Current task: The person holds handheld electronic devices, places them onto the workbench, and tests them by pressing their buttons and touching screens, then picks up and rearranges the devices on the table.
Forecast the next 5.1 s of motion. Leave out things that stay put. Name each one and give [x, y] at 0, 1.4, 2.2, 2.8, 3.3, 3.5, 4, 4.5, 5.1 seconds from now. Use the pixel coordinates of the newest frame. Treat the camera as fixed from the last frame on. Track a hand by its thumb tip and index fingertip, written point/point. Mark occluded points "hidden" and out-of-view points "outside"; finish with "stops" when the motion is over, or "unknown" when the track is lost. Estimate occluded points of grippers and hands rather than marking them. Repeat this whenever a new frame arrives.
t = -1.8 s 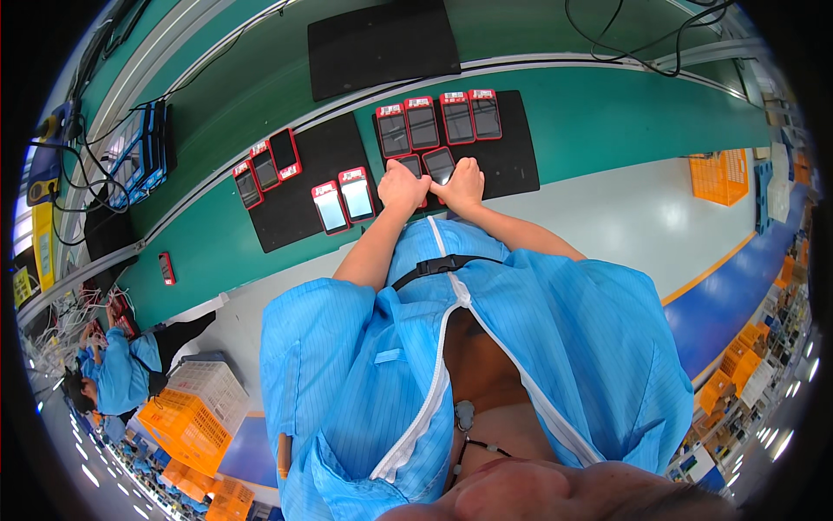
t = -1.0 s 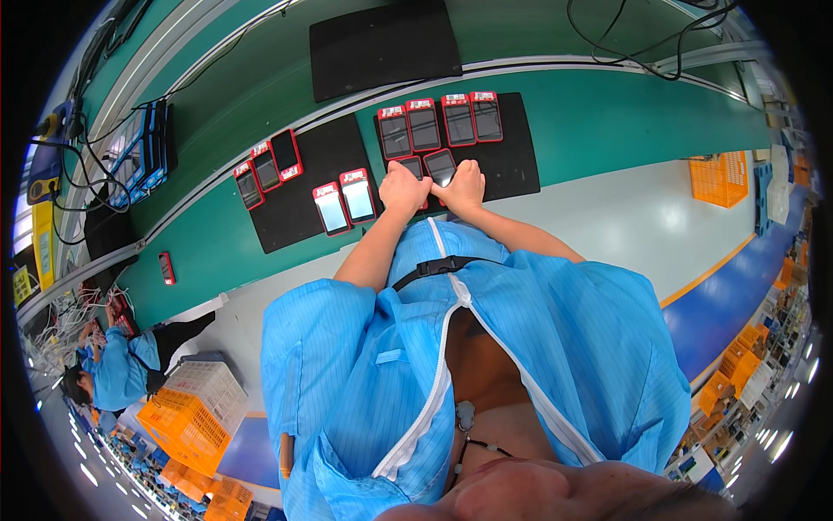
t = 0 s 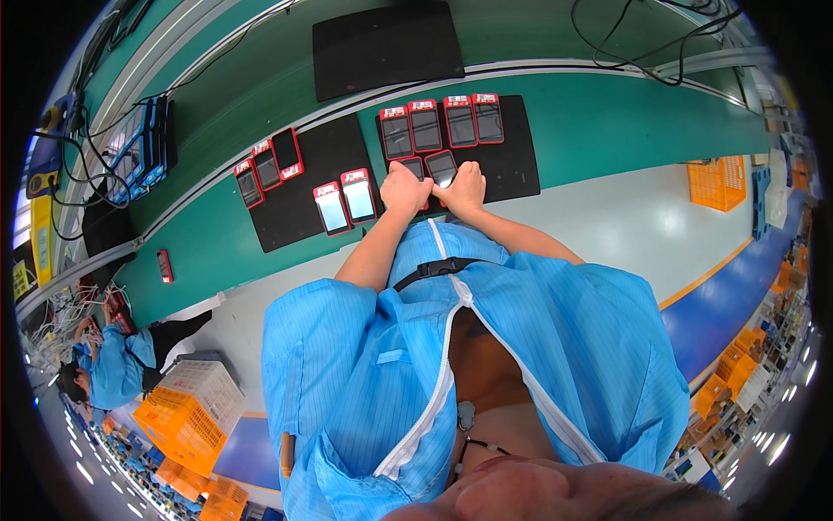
red handheld touchscreen device: [249, 184] [246, 181] [248, 182] [260, 200] [482, 172] [479, 174] [476, 165] stops
red handheld touchscreen device: [286, 152] [287, 154] [302, 141] [465, 145] [524, 168] [512, 167] stops
left hand: [429, 182]/[395, 173] [279, 192]/[245, 182] [272, 188]/[248, 187] [284, 202]/[267, 207] [487, 188]/[460, 183] [487, 187]/[461, 181] [483, 175]/[459, 172] stops

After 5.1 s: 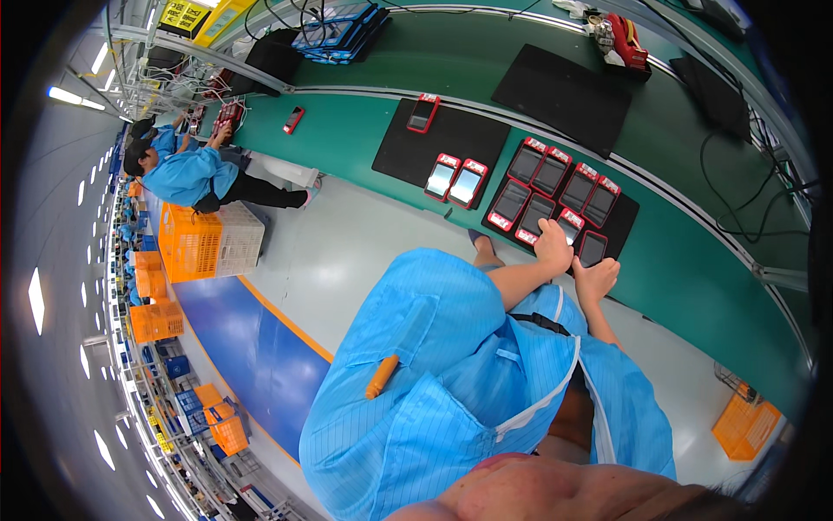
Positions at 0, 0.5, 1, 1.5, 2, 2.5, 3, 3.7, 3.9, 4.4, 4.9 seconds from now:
right hand: [577, 257]/[601, 264] [571, 254]/[597, 258] [572, 254]/[598, 259] [569, 249]/[596, 254] [573, 253]/[600, 253] [593, 251]/[589, 245] [577, 243]/[607, 250] [578, 250]/[610, 246] [579, 249]/[610, 246] [572, 241]/[603, 239] [573, 243]/[602, 240]

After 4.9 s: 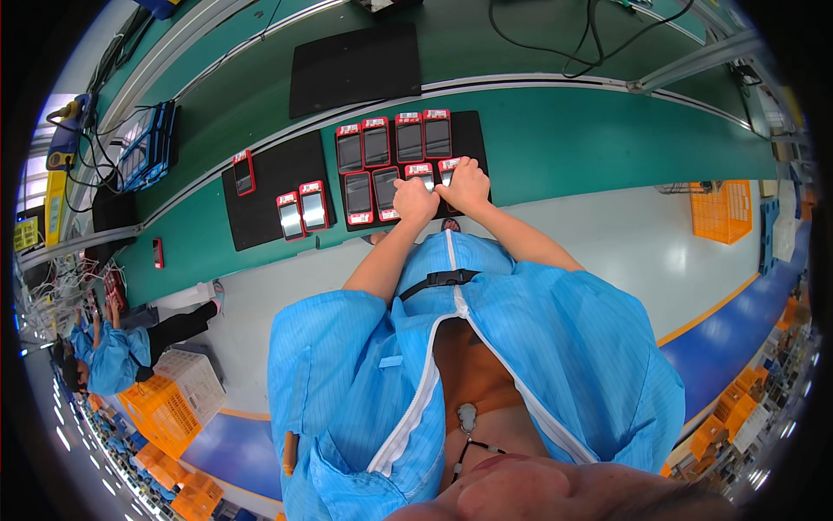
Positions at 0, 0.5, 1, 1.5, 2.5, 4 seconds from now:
left hand: [436, 193]/[419, 191] [437, 189]/[415, 185] [439, 187]/[424, 183] [439, 187]/[423, 182] [433, 192]/[418, 186] [411, 185]/[395, 181]

